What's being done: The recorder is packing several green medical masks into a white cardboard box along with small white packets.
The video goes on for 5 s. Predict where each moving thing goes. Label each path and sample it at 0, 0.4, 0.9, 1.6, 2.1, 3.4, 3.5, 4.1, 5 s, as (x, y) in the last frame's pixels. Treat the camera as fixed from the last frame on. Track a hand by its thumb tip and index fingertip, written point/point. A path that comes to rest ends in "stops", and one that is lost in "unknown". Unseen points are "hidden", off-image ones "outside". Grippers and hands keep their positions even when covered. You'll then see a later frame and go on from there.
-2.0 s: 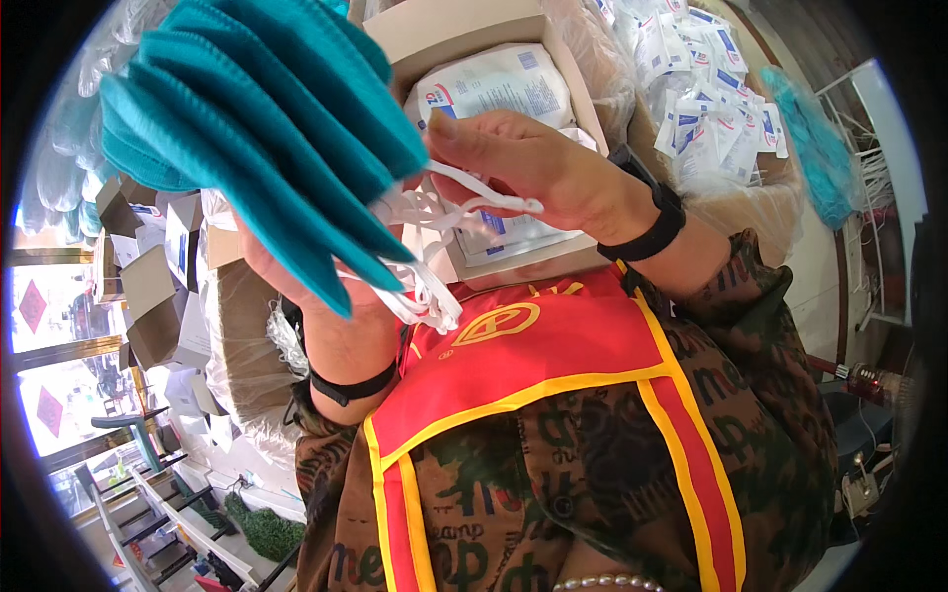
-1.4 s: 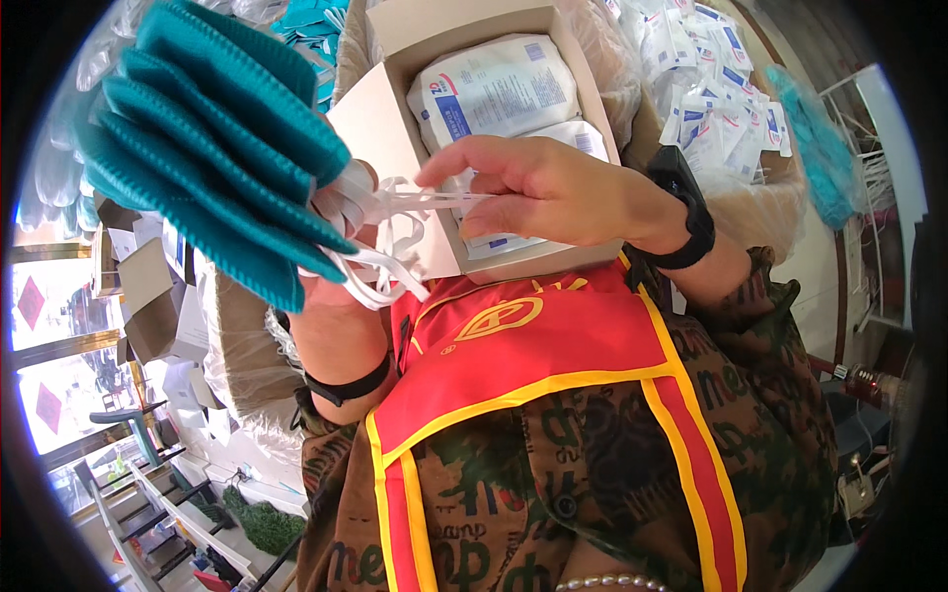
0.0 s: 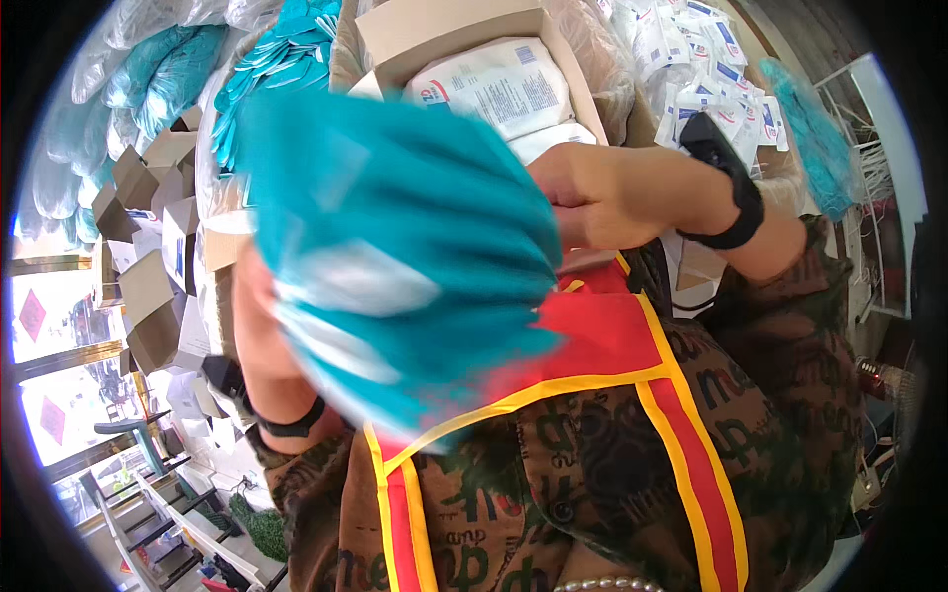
stack of teal masks: (400, 252) (473, 321) (386, 330) (170, 242) (184, 168) (189, 139) (189, 138) (161, 178) (423, 329)
left hand: (296, 288)/(317, 227) (384, 344)/(407, 272) (298, 327)/(279, 296) (182, 239)/(217, 215) (195, 196)/(250, 140) (197, 181)/(233, 149) (196, 181)/(233, 149) (179, 203)/(211, 164) (373, 333)/(358, 289)
right hand: (502, 241)/(516, 259) (583, 277)/(596, 276) (718, 361)/(716, 350) (497, 137)/(493, 203) (417, 210)/(411, 279) (429, 271)/(411, 292) (429, 281)/(412, 299) (487, 240)/(516, 274) (629, 319)/(658, 311)

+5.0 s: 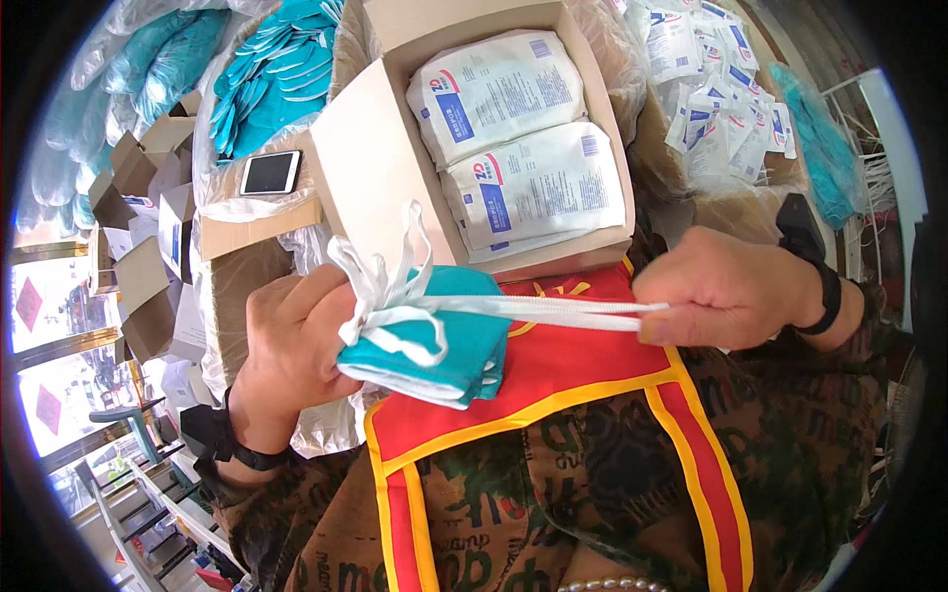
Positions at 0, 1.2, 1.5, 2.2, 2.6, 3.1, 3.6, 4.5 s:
stack of teal masks: (432, 337) (195, 290) (217, 252) (476, 329) (225, 191) (331, 103) (403, 212) (283, 205)
left hand: (380, 340)/(366, 296) (240, 274)/(245, 245) (238, 253)/(252, 190) (407, 318)/(423, 252) (199, 219)/(214, 202) (276, 148)/(341, 102) (371, 257)/(360, 225) (277, 213)/(258, 202)
right hand: (648, 339)/(673, 329) (554, 262)/(559, 298) (429, 261)/(423, 266) (520, 271)/(532, 262) (692, 140)/(679, 168) (437, 289)/(418, 257) (510, 228)/(514, 265) (731, 204)/(725, 231)

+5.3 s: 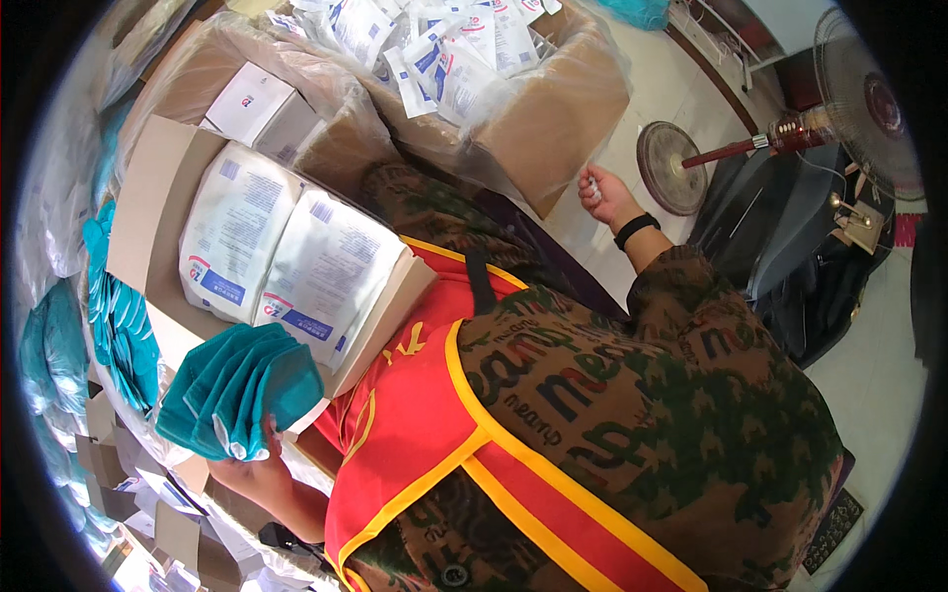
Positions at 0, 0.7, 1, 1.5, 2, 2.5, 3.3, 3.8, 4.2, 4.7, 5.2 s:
stack of teal masks: (240, 389) (251, 376) (277, 357) (278, 388) (223, 288) (254, 335) (276, 383) (336, 452) (228, 435) (213, 366) (357, 444)
bundle of white elastic straps: hidden hidden hidden hidden hidden hidden (279, 415) (470, 557) (350, 380) (304, 388) (501, 534)
left hand: (250, 408)/(221, 397) (265, 400)/(244, 386) (280, 383)/(252, 363) (285, 366)/(240, 335) (235, 430)/(172, 409) (265, 402)/(235, 356) (287, 409)/(249, 391) (360, 517)/(340, 521) (268, 481)/(240, 487) (247, 418)/(215, 417) (365, 515)/(349, 507)
right hand: (587, 162)/(584, 174) (594, 166)/(582, 176) (502, 115)/(486, 119) (282, 365)/(219, 380) (204, 272)/(190, 235) (201, 316)/(197, 305) (314, 417)/(312, 396) outside/(488, 543) (379, 456)/(392, 415) (329, 409)/(337, 381) (545, 559)/(492, 530)

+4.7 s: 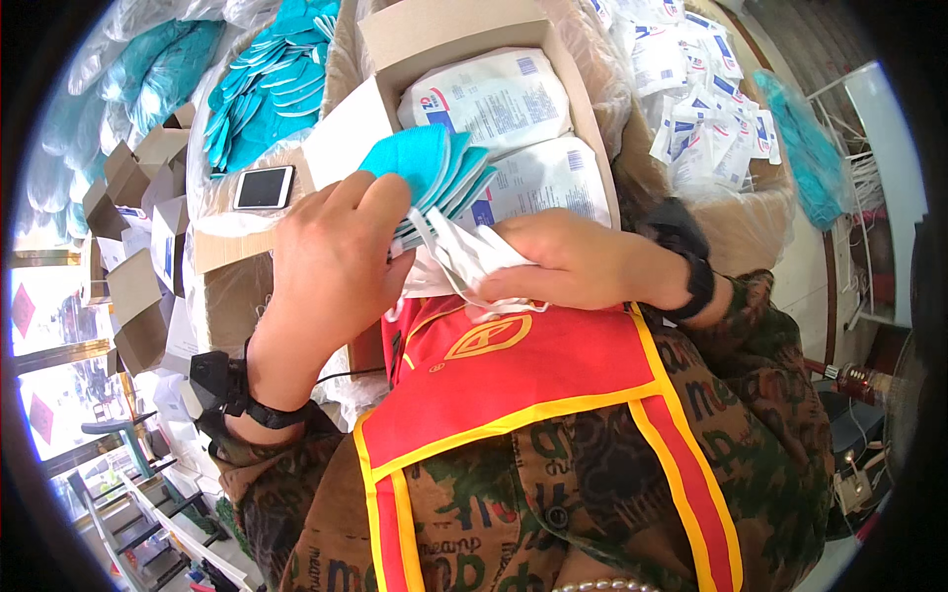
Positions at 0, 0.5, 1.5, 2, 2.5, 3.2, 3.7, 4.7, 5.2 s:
stack of teal masks: (427, 175) (488, 342) (442, 282) (315, 248) (485, 187) (449, 195) (436, 192) (407, 186) (451, 226)
bundle of white elastic straps: (477, 263) (612, 480) (500, 301) (693, 184) (584, 216) (521, 260) (514, 378) (580, 181) (553, 263)
left hand: (396, 242)/(388, 213) (422, 409)/(432, 390) (449, 307)/(453, 257) (311, 266)/(292, 260) (450, 307)/(432, 220) (397, 212)/(410, 201) (491, 354)/(504, 304) (359, 250)/(362, 243) (421, 262)/(415, 234)
right hand: (493, 296)/(505, 282) (629, 520)/(614, 471) (493, 367)/(456, 312) (686, 202)/(655, 201) (533, 187)/(499, 162) (551, 198)/(525, 280) (525, 454)/(495, 392) (570, 138)/(531, 153) (543, 316)/(523, 270)

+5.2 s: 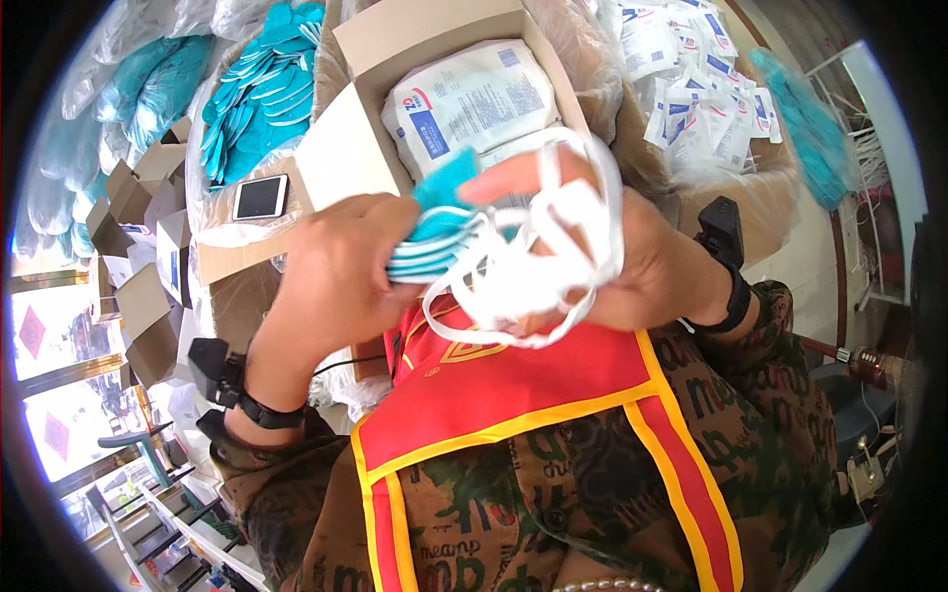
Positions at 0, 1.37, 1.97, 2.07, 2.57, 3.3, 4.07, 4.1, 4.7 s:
stack of teal masks: (437, 225) (383, 167) (402, 310) (318, 275) (243, 114) hidden hidden hidden hidden
bundle of white elastic straps: (533, 259) (450, 268) (667, 277) (700, 200) (573, 220) (404, 260) hidden hidden hidden
white printed mask packets: (471, 101) (471, 101) (471, 101) (471, 101) (471, 101) (471, 101) (473, 120) (472, 115) (459, 158)
left hand: (410, 262)/(401, 235) (360, 227)/(346, 214) (358, 351)/(366, 320) (333, 300)/(326, 268) (234, 134)/(232, 142) (384, 264)/(381, 217) (314, 266)/(301, 249) (325, 256)/(312, 239) (395, 137)/(398, 128)
right hand: (526, 314)/(500, 269) (456, 300)/(432, 275) (680, 350)/(652, 296) (704, 262)/(678, 202) (564, 248)/(554, 245) (434, 318)/(395, 293) (471, 113)/(446, 72) (476, 115)/(448, 72) (476, 140)/(458, 106)

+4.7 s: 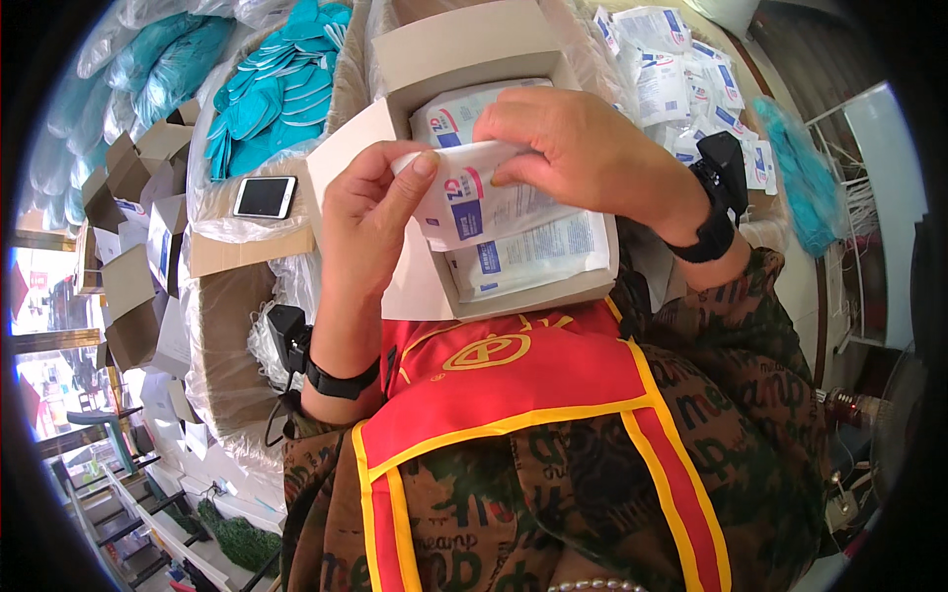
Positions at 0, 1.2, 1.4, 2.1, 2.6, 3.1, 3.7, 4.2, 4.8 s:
white printed mask packets: (486, 192) (474, 230) (456, 271) (440, 268) (478, 281) (504, 324) (488, 310) (710, 152) hidden
pair of teal masks: hidden (443, 322) hidden hidden hidden hidden (460, 272) (335, 198) (501, 219)
left hand: (428, 163)/(429, 153) (379, 189)/(381, 204) (406, 207)/(409, 209) (413, 201)/(418, 211) (418, 247)/(417, 210) (475, 351)/(481, 267) (442, 327)/(430, 266) (292, 242)/(260, 218) (465, 234)/(438, 194)
right hand: (506, 177)/(494, 142) (506, 398)/(506, 393) (508, 313)/(507, 303) (488, 311)/(478, 309) (517, 255)/(521, 250) (491, 287)/(487, 280) (545, 288)/(551, 262) (742, 173)/(733, 167) (648, 157)/(638, 125)

